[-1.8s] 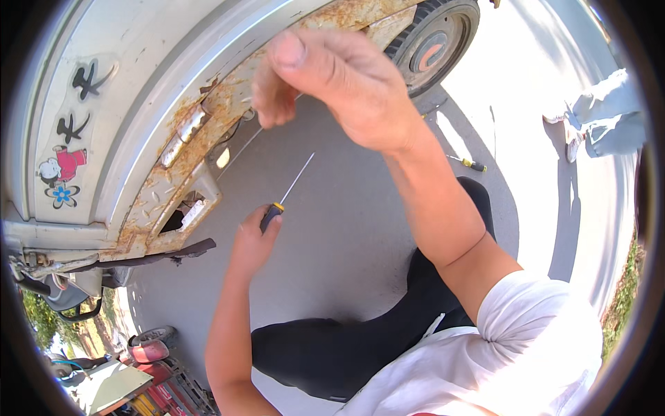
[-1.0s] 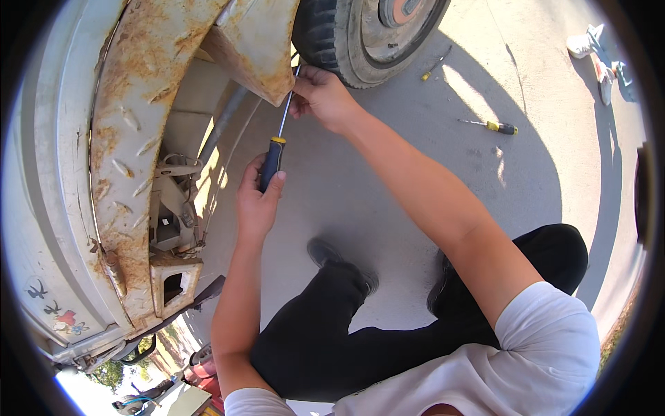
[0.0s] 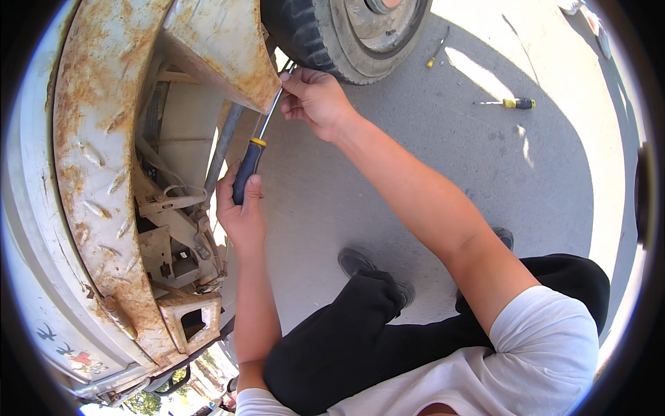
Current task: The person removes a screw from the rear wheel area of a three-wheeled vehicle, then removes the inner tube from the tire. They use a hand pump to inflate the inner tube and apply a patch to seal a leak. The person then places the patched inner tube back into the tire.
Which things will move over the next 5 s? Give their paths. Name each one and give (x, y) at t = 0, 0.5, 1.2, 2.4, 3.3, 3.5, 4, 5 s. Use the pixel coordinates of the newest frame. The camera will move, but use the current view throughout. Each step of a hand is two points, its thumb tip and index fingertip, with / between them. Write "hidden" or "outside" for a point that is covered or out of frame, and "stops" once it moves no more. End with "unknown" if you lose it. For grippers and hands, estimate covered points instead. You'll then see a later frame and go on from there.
long screwdriver with black and yellow handle: (260, 138) (268, 140) (278, 144) (280, 145) (287, 145) (295, 146) (318, 150) (435, 205)
left hand: (251, 175)/(238, 161) (242, 178)/(244, 172) (247, 179)/(255, 175) (242, 178)/(262, 173) (259, 178)/(279, 180) (271, 181)/(290, 184) (301, 80)/(306, 73) (356, 137)/(344, 73)
right hand: (283, 75)/(278, 84) (292, 78)/(287, 87) (297, 84)/(292, 90) (298, 86)/(295, 92) (292, 91)/(300, 100) (297, 90)/(306, 101) (305, 92)/(313, 104) (374, 159)/(390, 165)

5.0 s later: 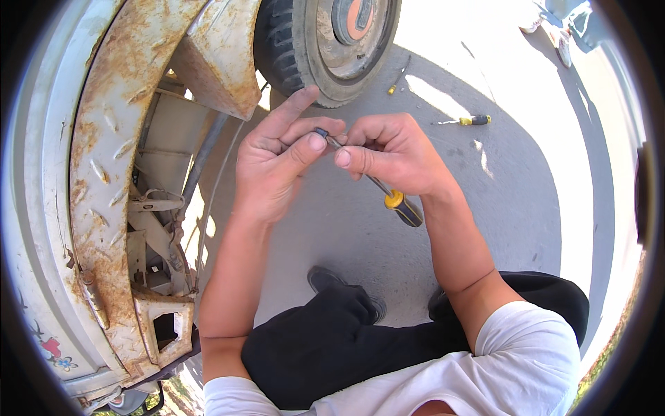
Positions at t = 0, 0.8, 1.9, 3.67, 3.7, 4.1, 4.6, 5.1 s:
long screwdriver with black and yellow handle: (390, 194) (352, 199) (402, 148) (414, 170) (417, 171) (422, 177) (405, 174) (401, 172)
left hand: (320, 138)/(312, 90) (317, 145)/(301, 97) (331, 163)/(332, 145) (294, 96)/(291, 87) (292, 92)/(289, 84) (296, 91)/(294, 85) (277, 81)/(276, 69) (263, 81)/(269, 76)
right hand: (335, 155)/(349, 166) (323, 153)/(325, 168) (415, 80)/(396, 97) (430, 97)/(414, 119) (432, 100)/(416, 122) (440, 109)/(427, 128) (420, 104)/(409, 125) (415, 103)/(400, 123)

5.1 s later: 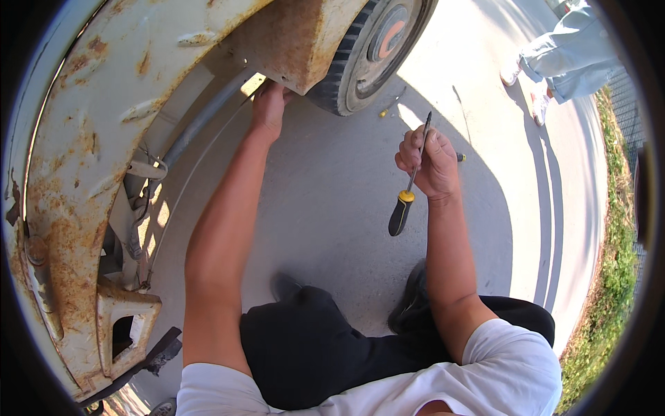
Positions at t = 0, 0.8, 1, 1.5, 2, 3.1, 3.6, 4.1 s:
long screwdriver with black and yellow handle: (409, 188) (432, 158) (438, 148) (428, 163) (423, 163) (455, 163) (433, 164) hidden
left hand: (280, 70)/(282, 67) (262, 53)/(266, 48) (263, 61)/(266, 52) (268, 60)/(276, 57) (272, 62)/(284, 62) (343, 129)/(349, 127) (396, 113)/(396, 99) (394, 119)/(393, 104)
right hand: (436, 130)/(417, 145) (455, 108)/(437, 116) (454, 98)/(435, 106) (459, 108)/(441, 114) (457, 107)/(439, 114) (444, 106)/(426, 116) (405, 123)/(404, 131) (388, 130)/(397, 136)

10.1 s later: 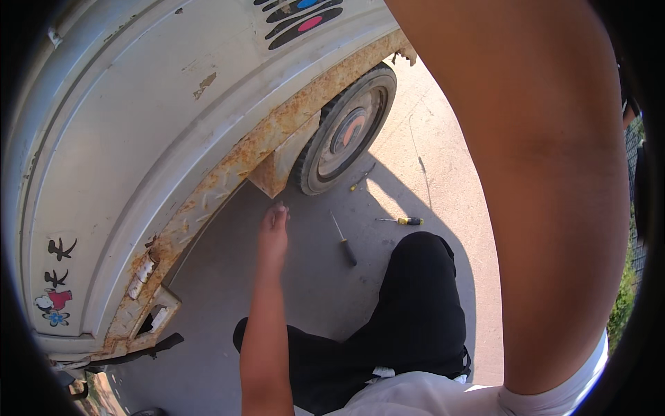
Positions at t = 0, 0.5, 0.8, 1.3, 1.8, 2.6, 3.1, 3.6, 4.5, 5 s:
worn rubber tire: (344, 130) (344, 130) (335, 120) (332, 125) (338, 123) (322, 124) (328, 123) (329, 125) (324, 128) (320, 128)
left hand: (281, 208)/(280, 204) (249, 168)/(250, 159) (261, 172)/(266, 164) (256, 184)/(259, 176) (328, 203)/(330, 205) (349, 179)/(339, 172) (345, 184)/(336, 184) (346, 190)/(337, 190) (332, 178)/(330, 182) (331, 178)/(327, 181)
right hand: (229, 28)/(229, 27) (405, 5)/(386, 5) (343, 187)/(339, 168) (331, 203)/(329, 185) (342, 179)/(337, 170) (349, 176)/(346, 170) (349, 180)/(349, 176) (352, 182)/(351, 180) (356, 188)/(353, 186) (352, 183)/(350, 180)

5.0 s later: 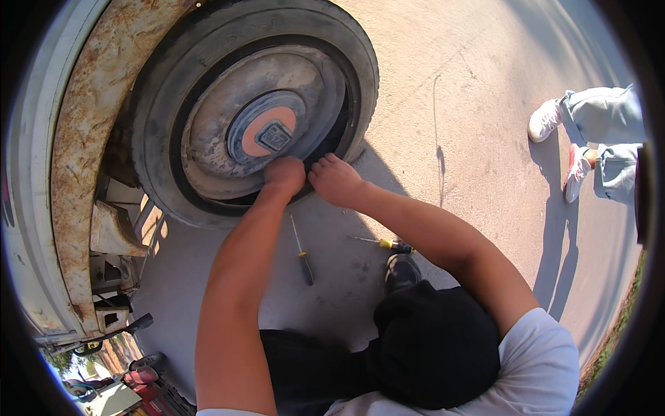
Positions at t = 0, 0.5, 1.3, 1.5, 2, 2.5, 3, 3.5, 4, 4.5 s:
worn rubber tire: (256, 116) (256, 115) (255, 112) (255, 113) (256, 114) (259, 119) (254, 131) (254, 131) (254, 131) (264, 142)
black rubber inner tube: hidden hidden hidden hidden (311, 164) (306, 167) (312, 184) (271, 191) (307, 186) (286, 189)
left hand: (296, 174)/(293, 175) (291, 179)/(283, 182) (289, 177)/(283, 177) (291, 179)/(287, 176) (304, 182)/(299, 185) (304, 179)/(294, 180) (312, 193)/(302, 197) (283, 215)/(278, 217) (227, 208)/(233, 190) (206, 199)/(211, 178)
right hand: (319, 185)/(319, 179) (309, 176)/(303, 165) (306, 175)/(305, 174) (307, 176)/(306, 173) (314, 181)/(318, 178) (311, 177)/(308, 170) (325, 187)/(327, 182) (277, 216)/(265, 163) (273, 192)/(269, 165) (259, 157)/(251, 145)

